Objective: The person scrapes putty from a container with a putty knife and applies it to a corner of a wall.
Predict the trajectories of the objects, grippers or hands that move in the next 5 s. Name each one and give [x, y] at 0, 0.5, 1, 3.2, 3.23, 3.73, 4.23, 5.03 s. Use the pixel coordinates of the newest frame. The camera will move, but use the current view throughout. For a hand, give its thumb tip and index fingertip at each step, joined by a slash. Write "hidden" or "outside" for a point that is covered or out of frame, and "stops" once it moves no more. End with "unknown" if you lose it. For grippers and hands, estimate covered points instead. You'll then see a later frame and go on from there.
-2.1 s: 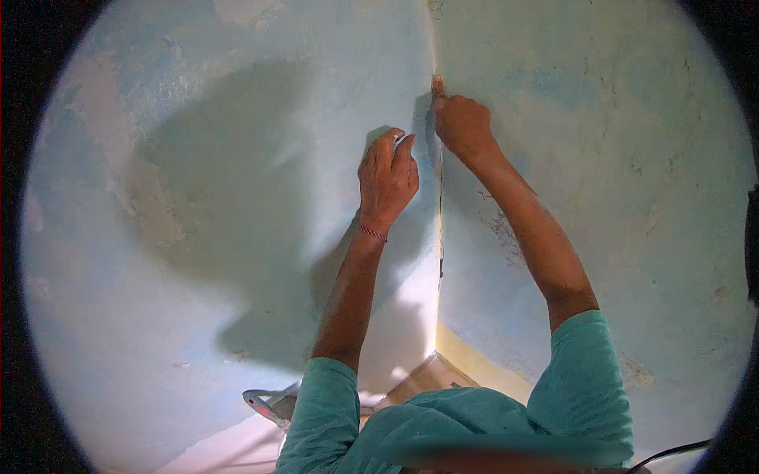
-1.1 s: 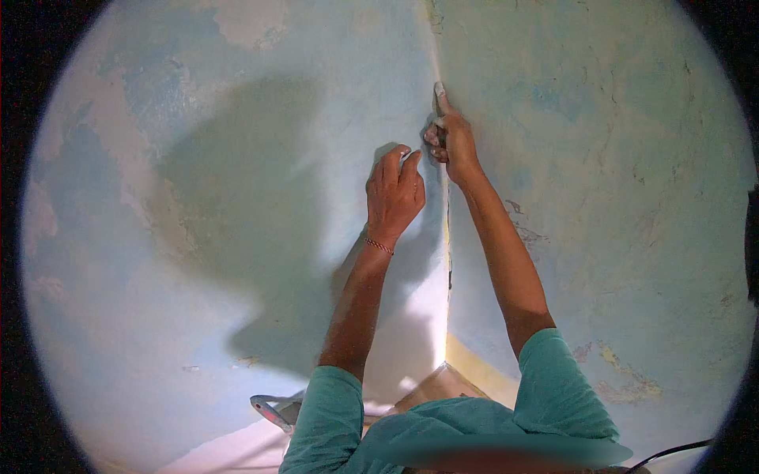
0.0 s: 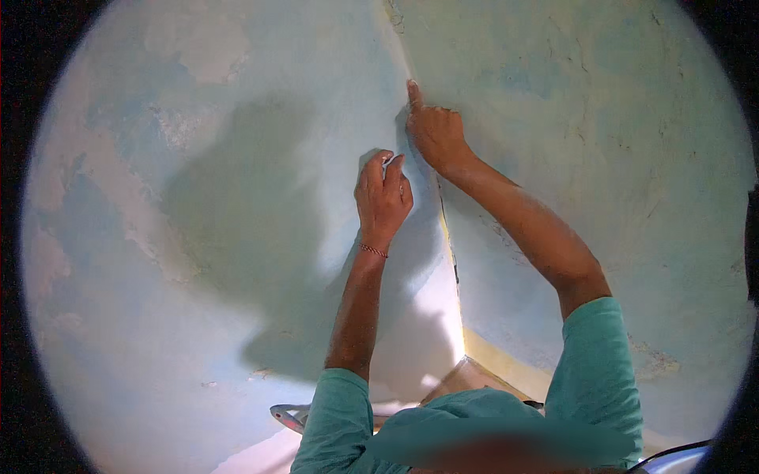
right hand: [418, 119]/[417, 84] [425, 127]/[418, 104] [413, 125]/[417, 88] [429, 123]/[420, 92] [427, 120]/[419, 90] [391, 27]/[386, 4] [409, 88]/[409, 60] [425, 113]/[417, 82]

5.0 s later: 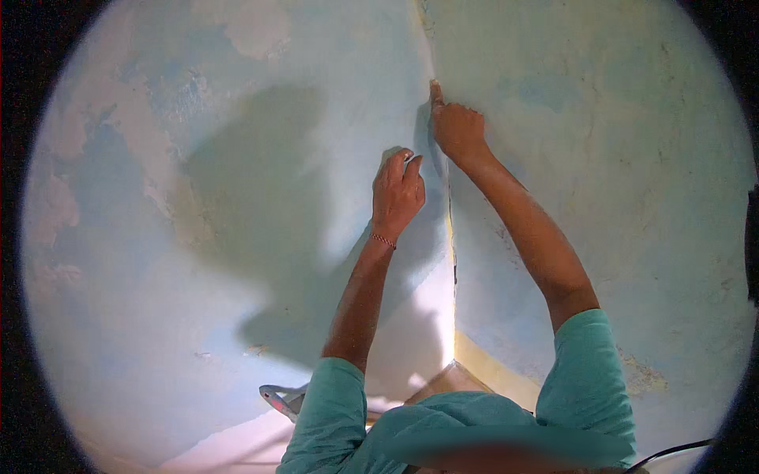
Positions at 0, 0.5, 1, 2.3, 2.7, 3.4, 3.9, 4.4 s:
small white cigarette-like stick: [409, 159] [403, 163] [405, 167] [410, 237] [267, 410] [292, 462] stops
left hand: [415, 173]/[418, 159] [408, 179]/[414, 166] [414, 186]/[416, 169] [429, 253]/[416, 237] [295, 405]/[276, 405] [303, 460]/[291, 461] stops
right hand: [444, 116]/[440, 85] [445, 136]/[437, 100] [444, 166]/[439, 133] [420, 161]/[431, 152] [334, 365]/[326, 362] [317, 444]/[316, 438] [316, 448]/[318, 444] [316, 449]/[317, 445]

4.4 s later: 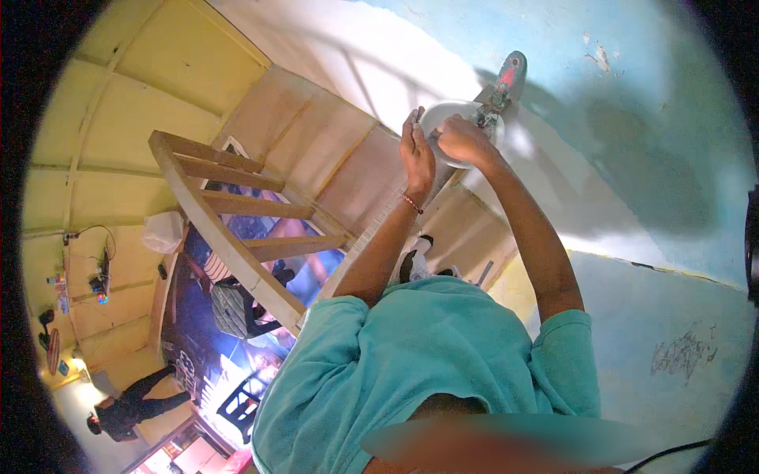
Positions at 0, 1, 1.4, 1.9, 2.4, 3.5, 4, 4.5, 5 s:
small white cigarette-like stick: [419, 115] [418, 118] [417, 120] [415, 118] [407, 120] [694, 264] [720, 294] [720, 276] [715, 270]
left hand: [416, 127]/[417, 113] [421, 124]/[419, 113] [419, 124]/[416, 115] [424, 125]/[411, 109] [417, 127]/[403, 109] [675, 279]/[696, 267] [705, 308]/[724, 292] [705, 287]/[724, 275] [702, 280]/[720, 269]
right hand: [442, 135]/[444, 133] [445, 141]/[444, 142] [455, 145]/[444, 143] [451, 145]/[455, 146] [460, 146]/[459, 149] unknown

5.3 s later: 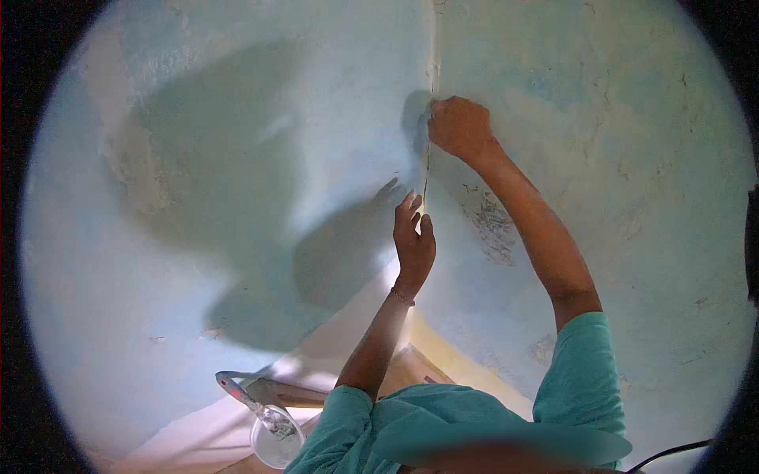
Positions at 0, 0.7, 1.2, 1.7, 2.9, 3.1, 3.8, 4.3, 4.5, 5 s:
small white cigarette-like stick: [415, 203] [408, 210] [407, 216] [409, 219] [411, 222] [405, 222] [413, 225] [401, 226] stops
left hand: [422, 219]/[415, 195] [416, 226]/[408, 203] [415, 231]/[407, 207] [416, 234]/[409, 210] [418, 237]/[411, 214] [413, 239]/[406, 215] [422, 239]/[414, 216] [411, 241]/[402, 219] stops
right hand: [438, 117]/[441, 108] [429, 100]/[439, 79] [435, 116]/[436, 97] [434, 105]/[439, 80] [426, 135]/[428, 95] [426, 137]/[430, 90] [430, 145]/[427, 102] [427, 135]/[428, 91] [426, 149]/[425, 111] [424, 112]/[424, 75]

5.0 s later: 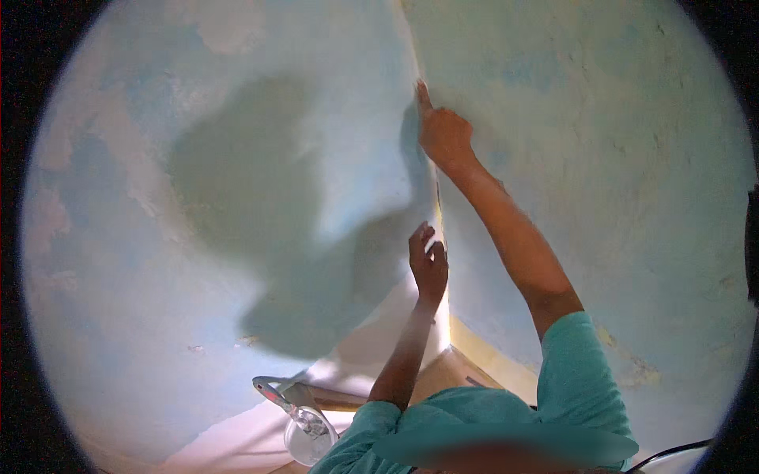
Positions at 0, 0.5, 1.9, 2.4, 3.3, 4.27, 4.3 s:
small white cigarette-like stick: [427, 231] [421, 203] [422, 222] [422, 228] [412, 244] [428, 246] [428, 246]
left hand: [437, 246]/[427, 225] [431, 219]/[419, 195] [435, 234]/[423, 215] [434, 239]/[422, 222] [424, 256]/[412, 235] [438, 260]/[428, 239] [437, 261]/[427, 240]
right hand: [431, 123]/[426, 87] [431, 120]/[430, 90] [427, 137]/[432, 116] [438, 149]/[435, 111] [438, 160]/[435, 134] [431, 177]/[437, 141] [431, 178]/[436, 142]

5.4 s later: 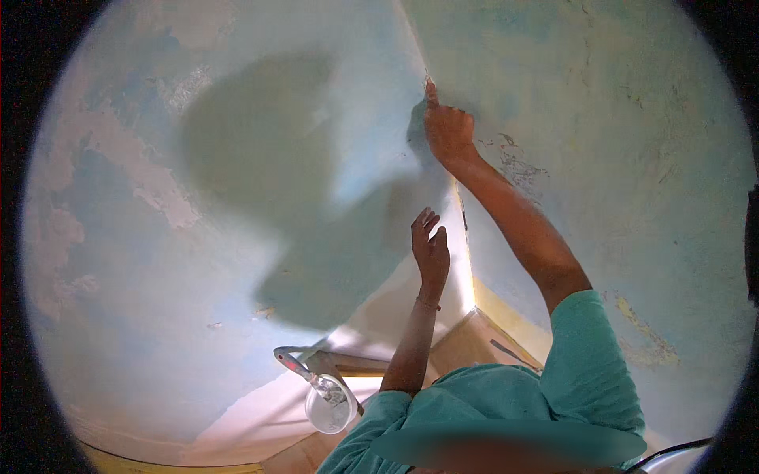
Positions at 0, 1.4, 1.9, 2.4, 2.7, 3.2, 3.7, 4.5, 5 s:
small white cigarette-like stick: [431, 217] [423, 219] [436, 218] [437, 215] [438, 213] [427, 218] [432, 218] [436, 215] [449, 213]
left hand: [441, 230]/[429, 209] [437, 233]/[424, 211] [449, 231]/[436, 210] [448, 229]/[437, 208] [450, 228]/[438, 207] [440, 232]/[428, 213] [448, 232]/[434, 212] [451, 229]/[437, 209] [465, 227]/[451, 206]
right hand: [438, 121]/[434, 83] [430, 118]/[428, 76] [440, 118]/[435, 84] [444, 123]/[436, 91] [441, 108]/[430, 73] [435, 127]/[428, 107] [438, 101]/[427, 76] [433, 134]/[433, 88] [434, 95]/[438, 102]

